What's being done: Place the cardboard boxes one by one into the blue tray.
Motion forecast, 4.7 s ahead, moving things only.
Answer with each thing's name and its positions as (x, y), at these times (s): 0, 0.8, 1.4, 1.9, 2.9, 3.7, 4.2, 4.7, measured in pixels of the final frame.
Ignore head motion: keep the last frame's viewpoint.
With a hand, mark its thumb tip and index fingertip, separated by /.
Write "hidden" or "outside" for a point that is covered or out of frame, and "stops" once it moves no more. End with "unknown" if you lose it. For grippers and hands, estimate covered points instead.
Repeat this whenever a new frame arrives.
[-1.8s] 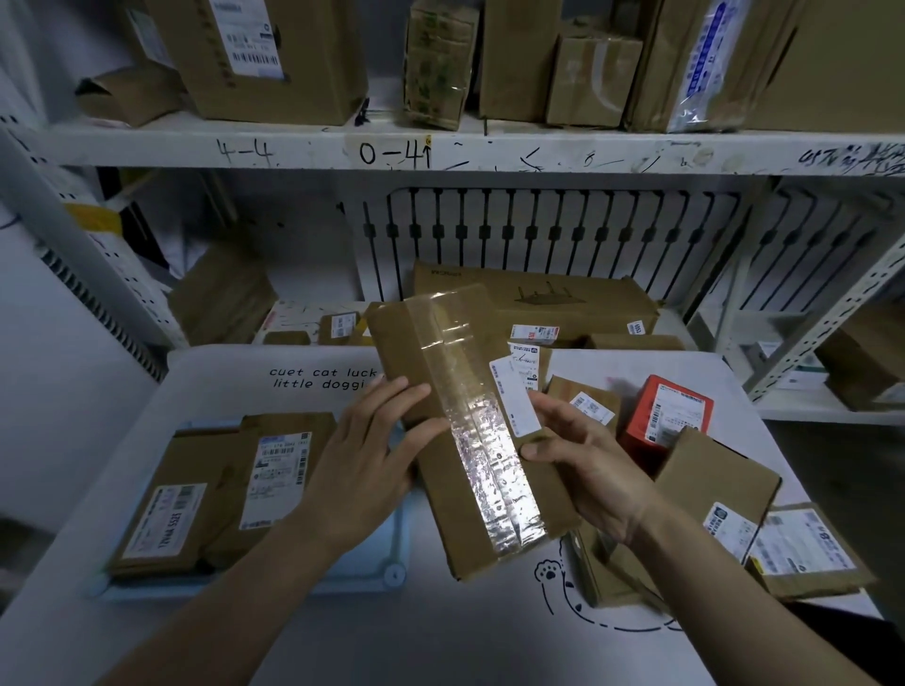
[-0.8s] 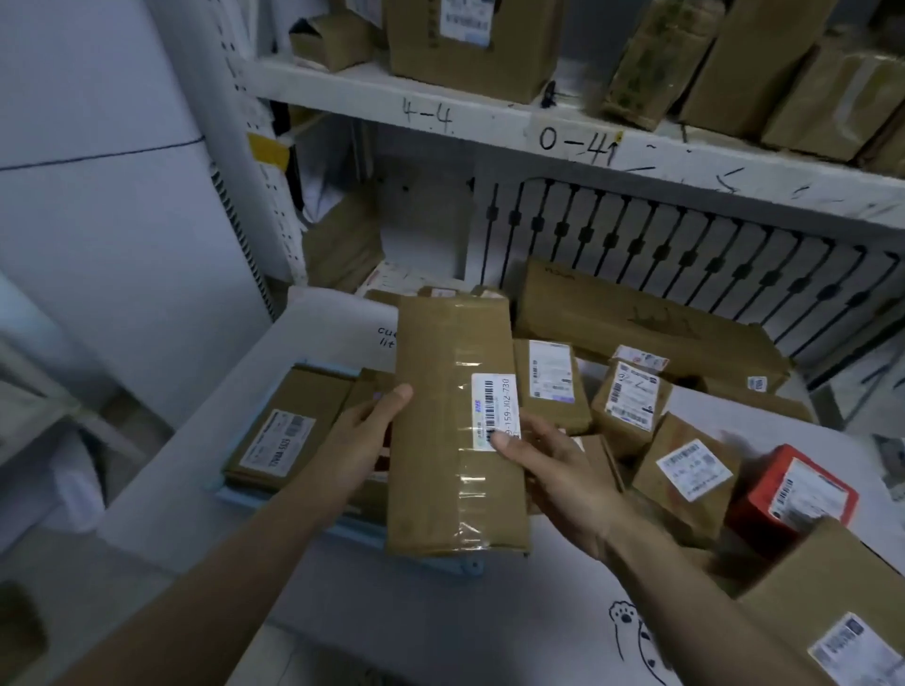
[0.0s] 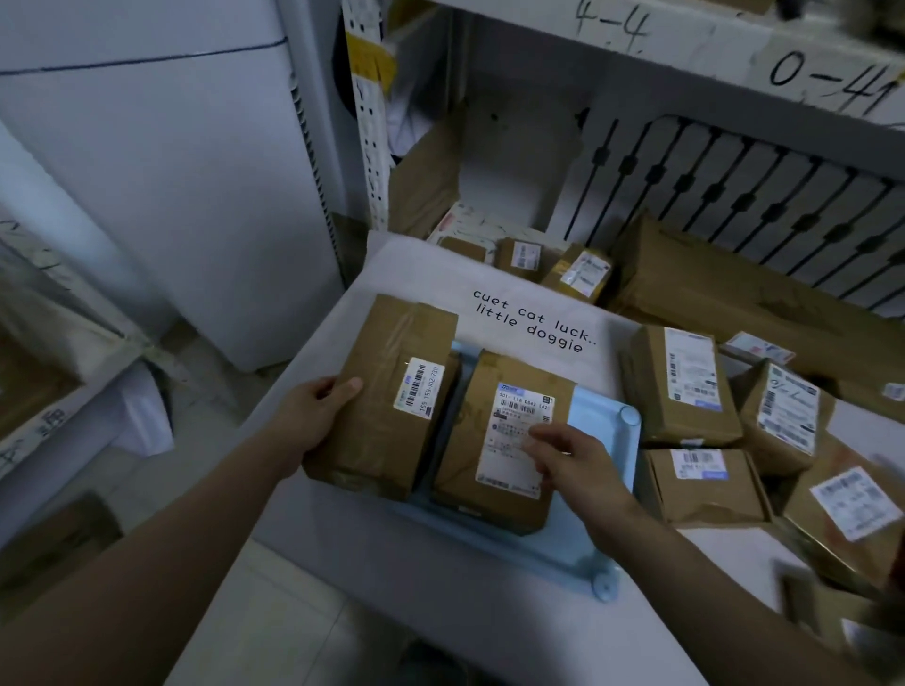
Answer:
long cardboard box with clear tape: (385, 396) (396, 400) (367, 378) stops
flat cardboard box with wraparound label: outside outside outside outside outside (863, 514) (835, 489) (826, 467)
left hand: (359, 374)/(355, 381) (378, 381)/(379, 388) (580, 384)/(577, 374) (781, 550)/(786, 542) (860, 612)/(860, 612) (807, 529)/(790, 466) (783, 512)/(789, 459) (749, 470)/(710, 427)
right hand: (528, 440)/(526, 432) (534, 438)/(543, 427) (670, 506)/(663, 496) outside outside (890, 593)/(878, 554) (875, 583)/(877, 544) (903, 578)/outside

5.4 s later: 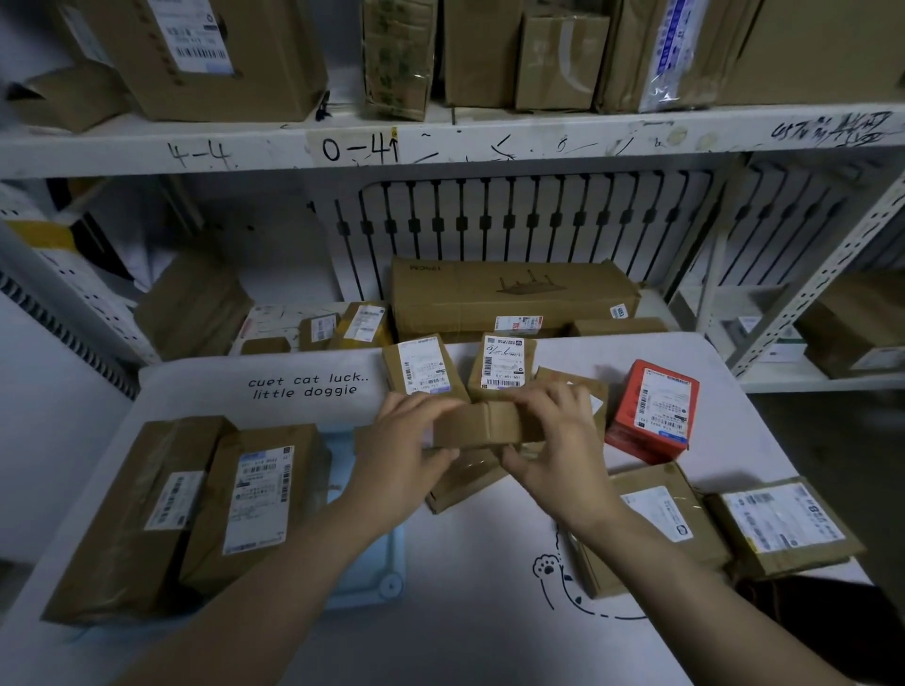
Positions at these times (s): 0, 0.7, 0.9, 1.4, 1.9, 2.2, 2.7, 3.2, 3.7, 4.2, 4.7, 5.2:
flat cardboard box with wraparound label: (485, 424) (451, 419) (466, 413) (478, 431) (471, 444) (472, 435) (458, 425) (478, 429) (461, 421) (472, 425) (354, 479) (219, 507)
left hand: (460, 446)/(468, 395) (421, 441)/(416, 405) (414, 420)/(362, 357) (439, 436)/(459, 406) (412, 457)/(420, 431) (439, 452)/(447, 408) (420, 449)/(417, 406) (417, 452)/(428, 418) (409, 475)/(413, 413) (403, 443)/(398, 403) (304, 457)/(319, 450) (96, 528)/(99, 519)
right hand: (502, 448)/(498, 389) (503, 451)/(508, 428) (506, 451)/(510, 421) (506, 463)/(500, 403) (528, 460)/(528, 418) (490, 453)/(496, 396) (501, 442)/(510, 408) (535, 393)/(509, 405) (517, 468)/(496, 421) (528, 391)/(485, 418) (392, 471)/(384, 474) (248, 481)/(253, 485)

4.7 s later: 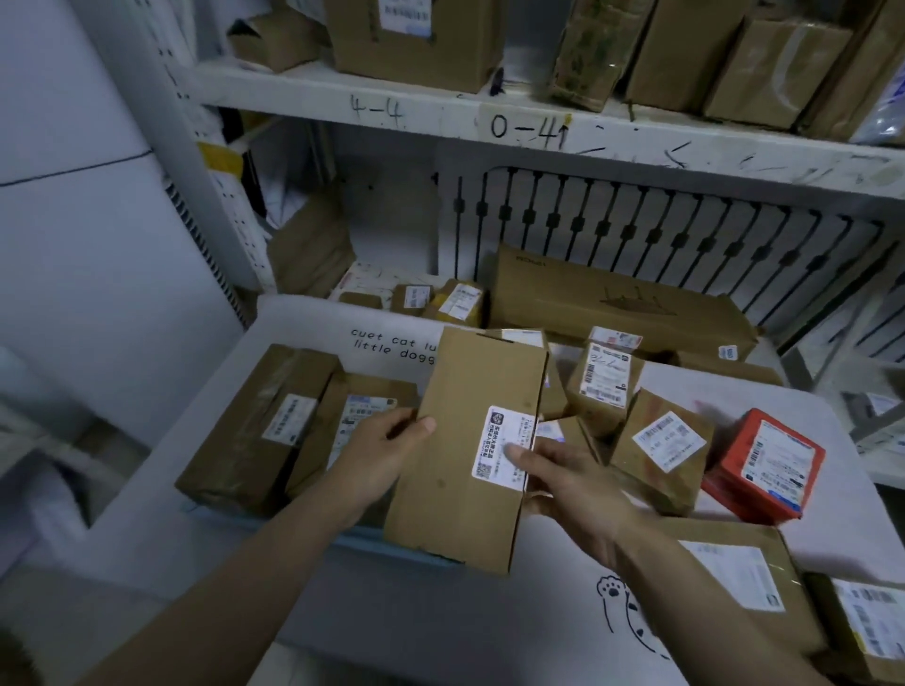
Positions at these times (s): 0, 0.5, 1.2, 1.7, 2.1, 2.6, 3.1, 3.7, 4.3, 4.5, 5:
flat cardboard box with wraparound label: (468, 447) (328, 435) (258, 408) (247, 407) stops
cardboard box with yellow-marked white label: (735, 583) (735, 583) (735, 583) (735, 583) (735, 583) (735, 583) (701, 587) (681, 650) (575, 462) (558, 442) (568, 421)
left hand: (434, 414)/(444, 410) (238, 424)/(237, 417) (215, 426)/(215, 421) (311, 380)/(308, 364) (489, 477)/(493, 465) (602, 547)/(590, 526) (665, 553)/(647, 543) (648, 591)/(633, 595) (537, 465)/(538, 428) (523, 443)/(526, 402) (557, 423)/(562, 350)
right hand: (509, 450)/(496, 450) (364, 421)/(364, 425) (287, 414)/(295, 408) (403, 425)/(397, 428) (579, 520)/(573, 522) (725, 624)/(719, 638) (724, 605)/(724, 631) (739, 658)/(715, 653) (623, 501)/(625, 474) (613, 485)/(614, 455) (611, 461)/(627, 434)

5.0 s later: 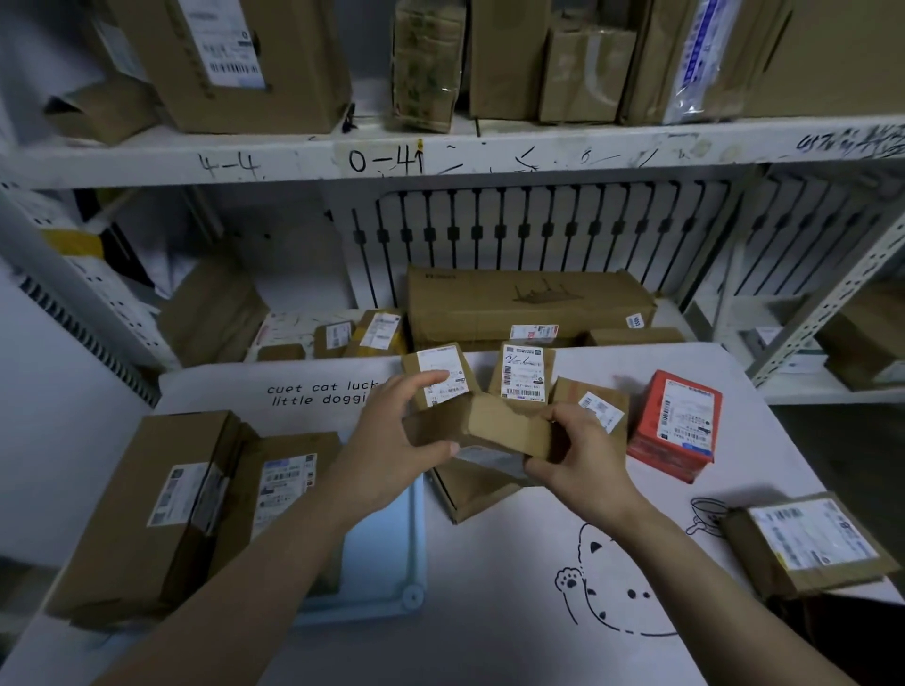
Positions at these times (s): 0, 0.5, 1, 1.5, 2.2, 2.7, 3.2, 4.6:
cardboard box with yellow-marked white label: (484, 431) (503, 444) (497, 443) (504, 437) (502, 440) (489, 434) (504, 431) (495, 444)
left hand: (458, 442)/(447, 370) (435, 453)/(433, 408) (452, 454)/(430, 380) (477, 459)/(475, 410) (450, 456)/(447, 407) (434, 465)/(445, 436) (434, 438)/(375, 387) (438, 465)/(441, 425)
right hand: (522, 463)/(530, 434) (563, 458)/(572, 393) (553, 460)/(558, 421) (530, 463)/(540, 386) (544, 464)/(545, 425) (548, 477)/(557, 440) (552, 460)/(552, 424) (552, 447)/(568, 388)

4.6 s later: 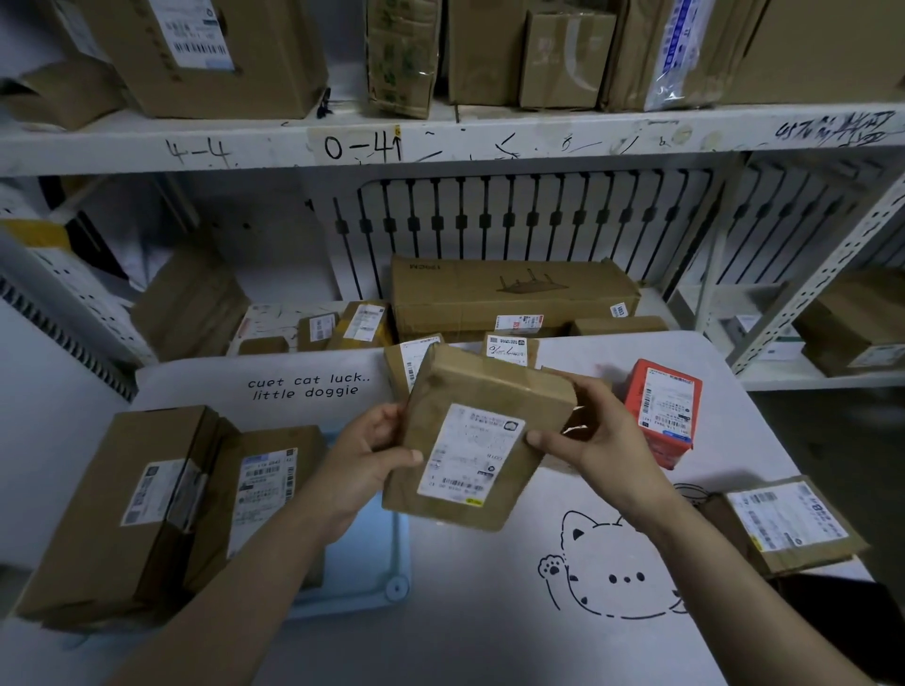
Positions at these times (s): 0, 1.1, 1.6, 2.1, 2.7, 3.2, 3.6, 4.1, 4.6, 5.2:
cardboard box with yellow-marked white label: (477, 436) (490, 433) (484, 433) (461, 406) (348, 470) (268, 489) (264, 491) (237, 491) stops
left hand: (418, 458)/(420, 418) (414, 447)/(416, 415) (415, 451)/(408, 425) (392, 429)/(392, 393) (235, 487)/(237, 466) (84, 538)/(44, 539) (86, 542)/(62, 548) (293, 473)/(290, 453) (520, 510)/(524, 498) (581, 521)/(577, 515)
right hand: (531, 438)/(547, 378) (561, 434)/(541, 413) (543, 434)/(543, 400) (546, 429)/(508, 416) (389, 467)/(383, 468) (299, 481)/(296, 487) (287, 477)/(309, 467) (418, 494)/(415, 500) (631, 541)/(624, 552) (644, 491)/(649, 493)

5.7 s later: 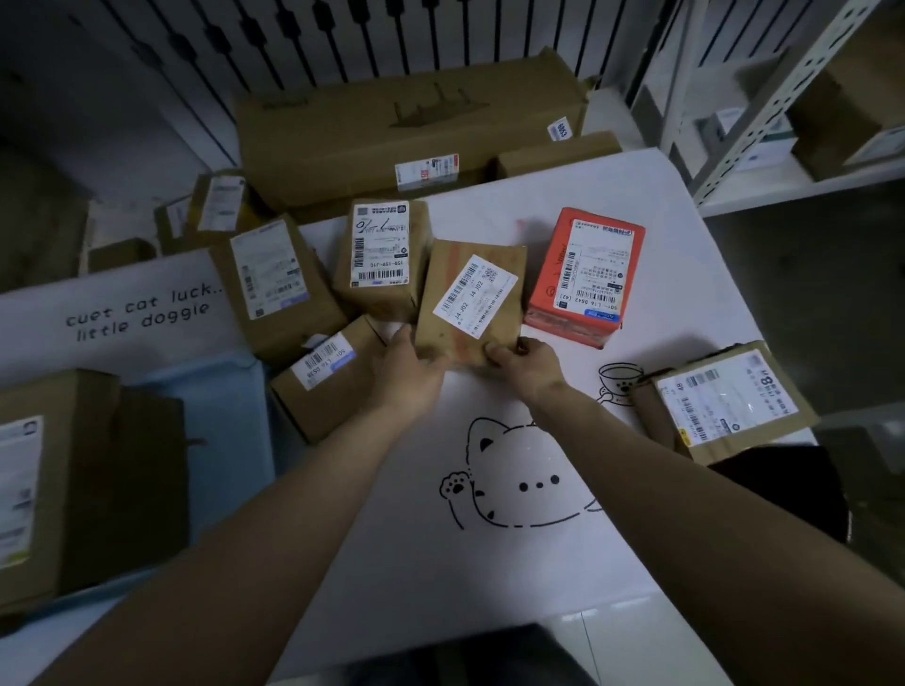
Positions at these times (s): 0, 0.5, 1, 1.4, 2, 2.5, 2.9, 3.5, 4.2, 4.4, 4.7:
small cardboard box with red stripe: (471, 301) (481, 359) (467, 414) (406, 412) (333, 384) (324, 369) (332, 374) (307, 376) (321, 375) (308, 376) (304, 375)
left hand: (447, 350)/(432, 333) (437, 385)/(436, 393) (427, 419)/(431, 426) (360, 456)/(366, 407) (267, 489)/(244, 396) (247, 458)/(126, 294) (249, 450)/(191, 342) (238, 459)/(152, 317) (248, 461)/(211, 352) (250, 456)/(209, 357) (253, 456)/(155, 300)
right hand: (482, 340)/(497, 349) (502, 368)/(533, 379) (503, 436)/(495, 440) (450, 454)/(443, 429) (385, 471)/(374, 376) (419, 420)/(410, 325) (384, 418)/(394, 263) (392, 421)/(398, 337) (378, 444)/(387, 327) (372, 431)/(383, 326) (383, 423)/(376, 322)

